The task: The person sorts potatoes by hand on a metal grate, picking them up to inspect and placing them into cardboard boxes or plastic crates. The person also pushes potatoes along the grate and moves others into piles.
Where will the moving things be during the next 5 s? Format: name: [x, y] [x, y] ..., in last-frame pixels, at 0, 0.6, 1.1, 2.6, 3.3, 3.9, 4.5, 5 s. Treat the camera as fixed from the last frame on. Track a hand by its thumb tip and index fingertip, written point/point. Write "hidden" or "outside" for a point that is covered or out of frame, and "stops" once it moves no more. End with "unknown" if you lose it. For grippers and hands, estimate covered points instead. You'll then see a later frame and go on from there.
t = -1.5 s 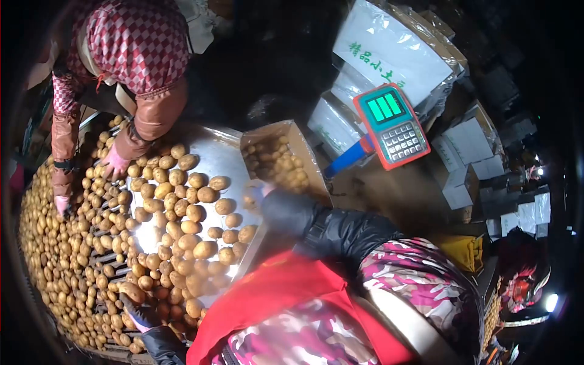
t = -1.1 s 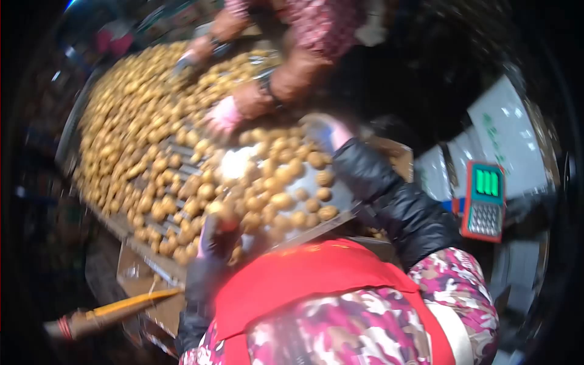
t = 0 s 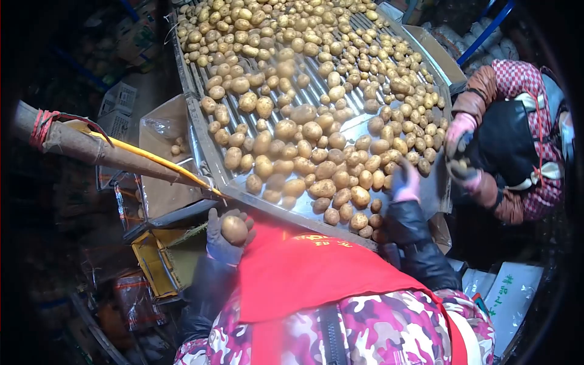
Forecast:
large round potato: [235, 229] [254, 196] [239, 183] [243, 179] [248, 169] [236, 220] [239, 214] [241, 217]
large tan potato: [303, 114] [293, 100] [241, 160] hidden [248, 150] [232, 196] [234, 190] [237, 193]
oblong yellow potato: hidden hidden hidden hidden hidden [264, 163] [273, 146] [281, 131]
left hand: [212, 210]/[232, 210] [254, 166]/[269, 163] [240, 148]/[259, 142] [252, 184]/[248, 166] [248, 149]/[260, 145] [212, 192]/[244, 194] [221, 183]/[247, 178] [221, 188]/[251, 181]
right hand: [393, 169]/[397, 158] [287, 110]/[299, 100] [274, 129]/[277, 115] [232, 121]/[231, 102] [263, 131]/[261, 120] [309, 168]/[301, 142] [261, 151]/[259, 141] [286, 121]/[274, 131]

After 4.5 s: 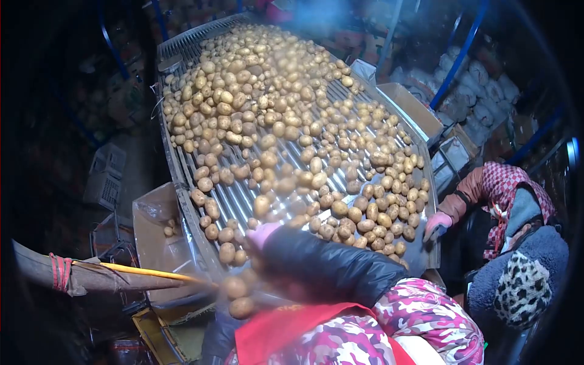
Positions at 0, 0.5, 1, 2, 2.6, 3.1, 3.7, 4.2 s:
oblong yellow potato: [266, 244] [272, 230] [273, 253] [271, 277] hidden hidden hidden hidden
spotted golden potato: [262, 206] [262, 206] [262, 206] [262, 206] [259, 202] [282, 234] [270, 271] [286, 265]
small yellow potato: hidden hidden hidden hidden [249, 278] [259, 287] [225, 309] [197, 321]
left hand: [222, 282]/[245, 275] [223, 289]/[250, 280] [222, 289]/[248, 284] [266, 300]/[252, 274] [264, 279]/[260, 271] [247, 264]/[264, 266] [241, 306]/[214, 286] [208, 315]/[181, 305]
right hand: [255, 248]/[252, 238] [275, 220]/[265, 228] [277, 236]/[261, 255] [278, 267]/[268, 272] [262, 210]/[257, 192] [279, 212]/[266, 236] [262, 249]/[259, 273] [279, 253]/[271, 266]

